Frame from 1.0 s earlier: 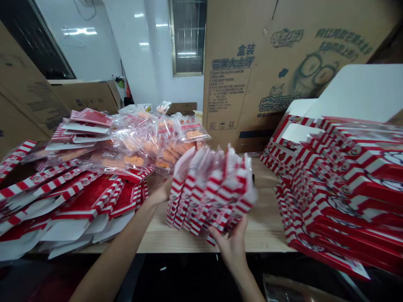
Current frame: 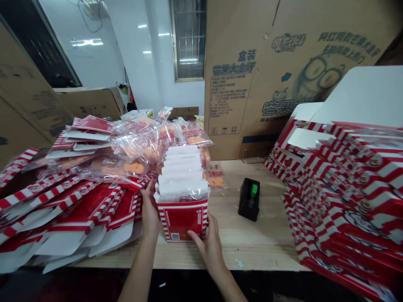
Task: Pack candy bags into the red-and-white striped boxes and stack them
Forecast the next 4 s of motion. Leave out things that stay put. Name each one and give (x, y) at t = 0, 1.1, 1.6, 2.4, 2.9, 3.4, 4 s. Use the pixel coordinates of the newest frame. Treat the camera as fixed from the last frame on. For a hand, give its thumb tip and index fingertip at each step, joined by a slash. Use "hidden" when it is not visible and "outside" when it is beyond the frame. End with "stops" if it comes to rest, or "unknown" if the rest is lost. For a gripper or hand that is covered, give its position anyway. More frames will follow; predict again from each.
red-and-white striped box: (184, 216) (197, 229) (194, 231) (193, 233) (201, 232) (207, 229) (207, 226)
right hand: (193, 226)/(204, 208) (223, 222)/(226, 199) (211, 230)/(218, 231) (213, 241)/(205, 239) (259, 203)/(257, 207) unknown

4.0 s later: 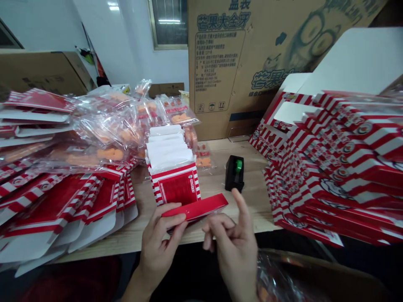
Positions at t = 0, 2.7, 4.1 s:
red-and-white striped box: (194, 210) (234, 143) (233, 147)
red-and-white striped box: (176, 187) (176, 187) (190, 214)
left hand: (178, 220)/(183, 216) (152, 193)/(153, 177) (171, 212)/(179, 217)
right hand: (217, 214)/(236, 190) (235, 141)/(236, 138) (211, 208)/(214, 210)

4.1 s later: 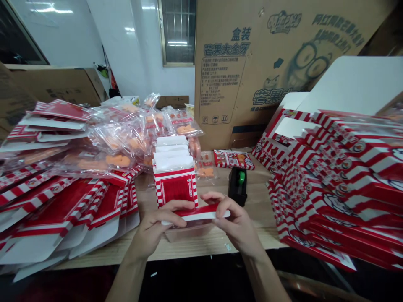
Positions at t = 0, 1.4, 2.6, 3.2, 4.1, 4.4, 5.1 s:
red-and-white striped box: (194, 221) (192, 215) (202, 210) (237, 254) (213, 175) stops
red-and-white striped box: (176, 189) (176, 189) (176, 189) (176, 189) (183, 203) (175, 206) (184, 217)
left hand: (174, 219)/(182, 225) (178, 216)/(181, 216) (193, 218)/(199, 214) (216, 263)/(213, 211) (176, 201)/(161, 188) (149, 208)/(150, 200) (164, 213)/(170, 202)
right hand: (213, 218)/(217, 219) (239, 190)/(232, 187) (220, 210)/(236, 189) (277, 247)/(250, 238) (200, 190)/(201, 178) (197, 208)/(202, 188) (210, 204)/(203, 203)

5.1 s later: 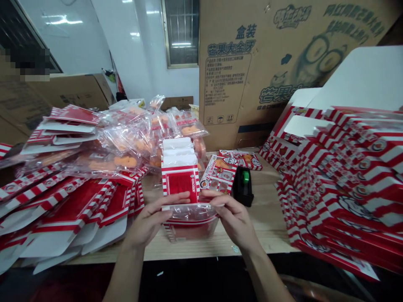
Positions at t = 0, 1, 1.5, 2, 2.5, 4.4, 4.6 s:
red-and-white striped box: (190, 218) (188, 217) (190, 219) (195, 220) (199, 217) (227, 181) (217, 174)
red-and-white striped box: (181, 184) (181, 184) (181, 184) (181, 184) (181, 184) (183, 199) (182, 200)
left hand: (171, 213)/(176, 203) (171, 219)/(181, 223) (178, 221)/(180, 211) (180, 218)/(181, 220) (183, 216)/(186, 217) (180, 180)/(177, 166) (178, 177)/(176, 170)
right hand: (216, 205)/(209, 204) (204, 234)/(195, 219) (206, 229)/(200, 218) (229, 201)/(219, 195) (246, 187)/(245, 190) (254, 191)/(246, 187) (226, 181)/(225, 172)

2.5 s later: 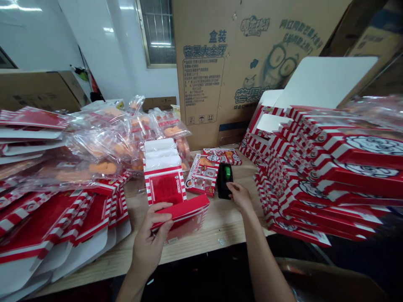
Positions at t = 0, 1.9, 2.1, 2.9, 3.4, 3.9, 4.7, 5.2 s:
red-and-white striped box: (181, 216) (209, 178) (200, 172) stops
red-and-white striped box: (166, 188) (167, 201) (167, 202) (162, 212) (162, 214) (163, 215) (166, 213) (172, 214)
left hand: (167, 218)/(170, 219) (163, 182)/(159, 168) (161, 179)/(159, 172) (127, 211)/(125, 197) (149, 207)/(153, 211) (146, 209)/(148, 209) (156, 214)/(154, 212) (158, 212)/(157, 213)
right hand: (227, 181)/(227, 184) (232, 184)/(226, 181) (209, 178)/(207, 169) (187, 205)/(179, 203) (183, 206)/(184, 207) (175, 205)/(173, 204) (182, 205)/(178, 205) (232, 179)/(229, 179)

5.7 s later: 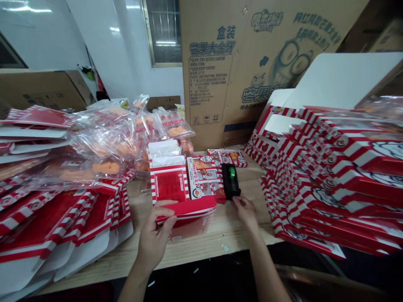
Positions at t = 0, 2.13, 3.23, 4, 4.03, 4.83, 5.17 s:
red-and-white striped box: (186, 217) (209, 171) stops
red-and-white striped box: (170, 186) (170, 200) (167, 219) (170, 216) (171, 216) (176, 211) (193, 209)
left hand: (172, 214)/(172, 215) (156, 192)/(155, 185) (156, 211)/(161, 203) (158, 218)/(159, 218) (159, 218)/(160, 218) (160, 206)/(160, 201) (181, 208)/(182, 203)

